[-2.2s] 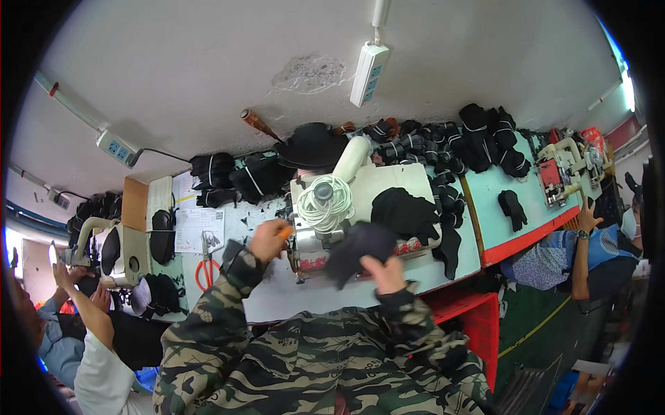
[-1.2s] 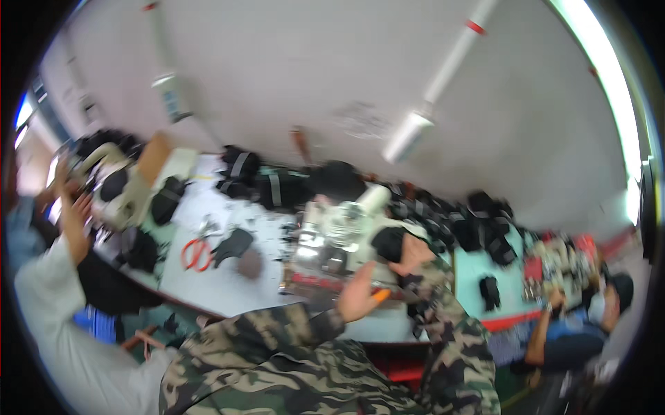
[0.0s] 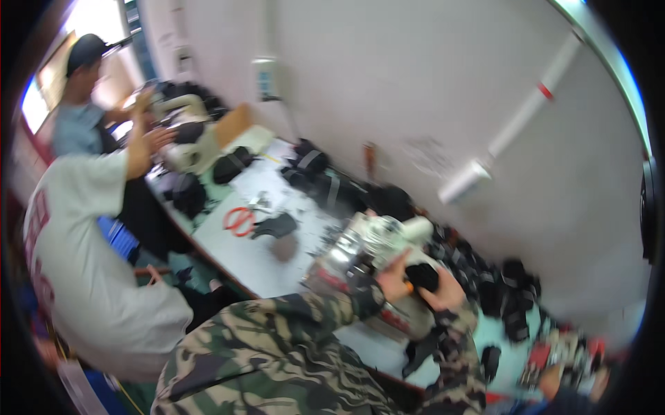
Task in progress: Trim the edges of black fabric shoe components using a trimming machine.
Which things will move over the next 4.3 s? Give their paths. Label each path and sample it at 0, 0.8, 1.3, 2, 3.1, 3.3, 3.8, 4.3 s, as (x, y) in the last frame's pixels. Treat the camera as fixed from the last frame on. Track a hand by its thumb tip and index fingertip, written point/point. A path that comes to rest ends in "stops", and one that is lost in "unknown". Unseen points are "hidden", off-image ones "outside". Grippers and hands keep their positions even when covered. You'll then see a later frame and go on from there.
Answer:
stack of black fabric shoe pieces: (422, 277) (410, 288) (418, 281) (411, 291) (342, 321) (313, 316) (317, 319) (315, 291)
left hand: (409, 283)/(406, 248) (394, 288)/(412, 262) (391, 246)/(389, 241) (395, 241)/(400, 253) (341, 305)/(355, 288) (307, 314)/(314, 305) (309, 312)/(312, 304) (329, 278)/(330, 281)
right hand: (417, 288)/(430, 265) (405, 302)/(424, 280) (416, 301)/(438, 288) (409, 311)/(436, 297) (334, 333)/(344, 316) (299, 323)/(306, 312) (372, 289)/(380, 288) (328, 296)/(328, 298)

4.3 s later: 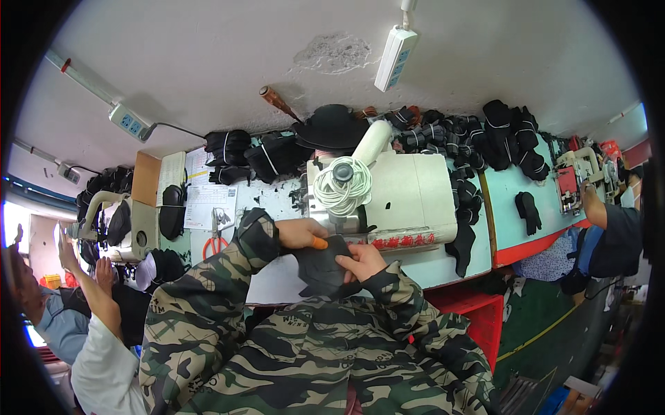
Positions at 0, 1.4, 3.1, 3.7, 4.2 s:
stack of black fabric shoe pieces: (323, 268) (310, 248) (329, 254) (331, 283) (343, 282)
left hand: (326, 246)/(329, 246) (316, 229)/(312, 231) (328, 237)/(327, 242) (335, 245)/(335, 242) (329, 289)/(328, 276)
right hand: (338, 263)/(340, 263) (394, 213)/(394, 202) (344, 248)/(347, 250) (387, 227)/(385, 216) (354, 275)/(357, 261)

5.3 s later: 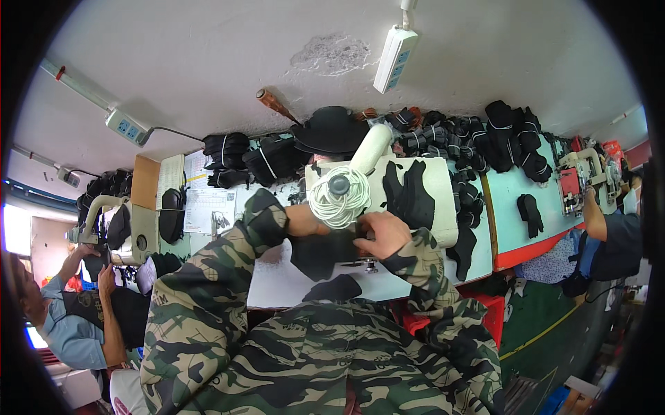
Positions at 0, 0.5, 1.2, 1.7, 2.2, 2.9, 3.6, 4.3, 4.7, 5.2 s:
stack of black fabric shoe pieces: (317, 254) (311, 255) (315, 254) (312, 251) (307, 251) (321, 266) (333, 290) (348, 288) (337, 278) (308, 255)
left hand: (326, 233)/(334, 221) (320, 233)/(325, 225) (327, 230)/(327, 227) (326, 228)/(324, 227) (316, 228)/(319, 224) (329, 251)/(328, 251) (331, 227)/(345, 212) (339, 290)/(337, 276) (330, 264)/(334, 255) (325, 233)/(330, 224)
right hand: (360, 240)/(362, 227) (374, 238)/(373, 224) (362, 238)/(362, 218) (373, 236)/(373, 224) (399, 225)/(399, 210) (362, 252)/(367, 240) (361, 240)/(362, 228) (352, 300)/(352, 271) (340, 271)/(342, 261) (356, 246)/(360, 228)

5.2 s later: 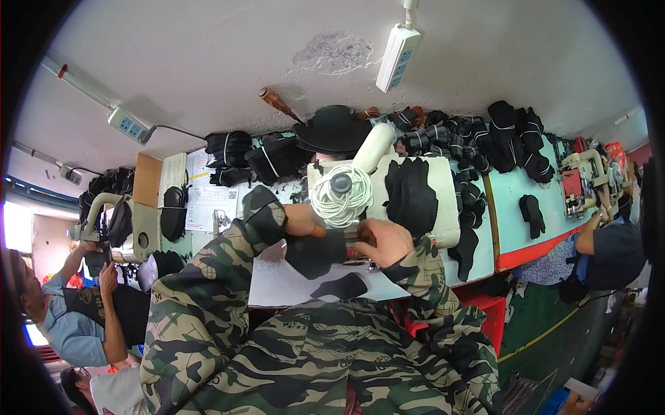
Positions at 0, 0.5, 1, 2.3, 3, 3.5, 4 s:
stack of black fabric shoe pieces: (315, 252) (316, 252) (313, 249) (319, 248) (321, 246) (425, 195) (425, 195)
left hand: (332, 232)/(338, 222) (324, 231)/(326, 225) (318, 229)/(317, 228) (325, 228)/(331, 220) (323, 228)/(319, 230) (330, 228)/(336, 220) (348, 288)/(347, 277)
right hand: (363, 245)/(367, 228) (389, 233)/(389, 217) (405, 224)/(407, 208) (397, 231)/(400, 216) (413, 228)/(413, 216) (374, 238)/(375, 221) (444, 217)/(443, 207)

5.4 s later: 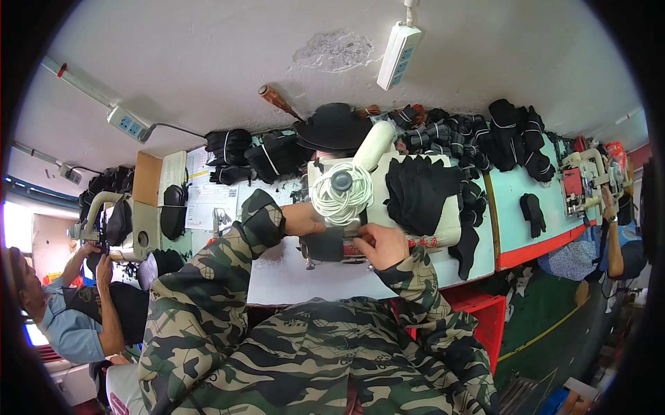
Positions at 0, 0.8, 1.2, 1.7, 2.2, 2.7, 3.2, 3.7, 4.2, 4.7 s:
stack of black fabric shoe pieces: (420, 192) (420, 192) (420, 192) (420, 192) (404, 190) (417, 190) (453, 195) (420, 190) (429, 204) (442, 235)
black fabric shoe piece: (326, 244) (381, 272) (399, 272) (404, 263) hidden hidden hidden hidden hidden hidden
left hand: (320, 227)/(321, 224) (368, 266)/(377, 272) (384, 256)/(390, 268) (394, 242)/(391, 252) (392, 196)/(390, 199) (374, 197)/(367, 187) (446, 213)/(435, 188) (411, 218)/(394, 172) (422, 228)/(430, 186) (449, 247)/(439, 230)
right hand: (357, 240)/(362, 235) (389, 273)/(389, 259) (408, 272)/(402, 264) (411, 258)/(405, 249) (439, 173)/(445, 169) (441, 198)/(450, 164) (456, 202)/(467, 184) (432, 209)/(438, 171) (435, 222)/(443, 188) (455, 237)/(445, 232)

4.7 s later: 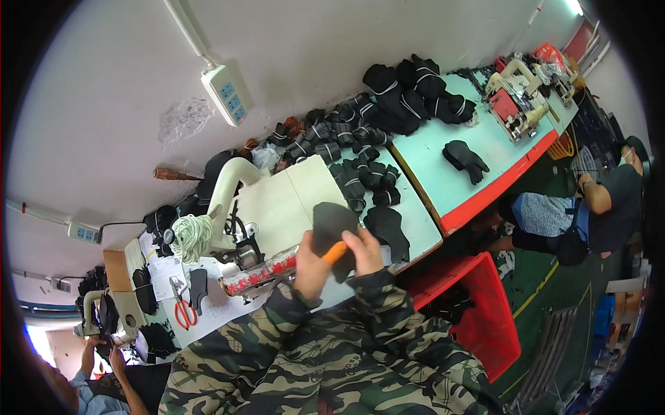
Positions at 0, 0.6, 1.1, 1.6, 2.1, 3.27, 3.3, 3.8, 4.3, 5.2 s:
stack of black fabric shoe pieces: (335, 234) (391, 230) (408, 227) (390, 234) stops
dark grey fabric shoe piece: (198, 287) (198, 287) (203, 281) (202, 292) (235, 305) (250, 287) (250, 287) (252, 280) (234, 303) (252, 248)
left hand: (342, 244)/(331, 231) (255, 305)/(259, 300) (207, 293)/(197, 294) (215, 296)/(211, 290) (227, 291)/(233, 281) (234, 270)/(244, 275) (236, 271)/(244, 275) (247, 270)/(251, 274) (240, 278)/(243, 282) (228, 258)/(228, 256)
right hand: (347, 231)/(342, 229) (399, 225)/(416, 222) (407, 238)/(428, 209) (273, 304)/(273, 297) (255, 294)/(257, 293) (265, 285)/(268, 286) (264, 287)/(266, 288) (262, 285)/(262, 284) (259, 292)/(265, 296) (284, 235)/(279, 223)

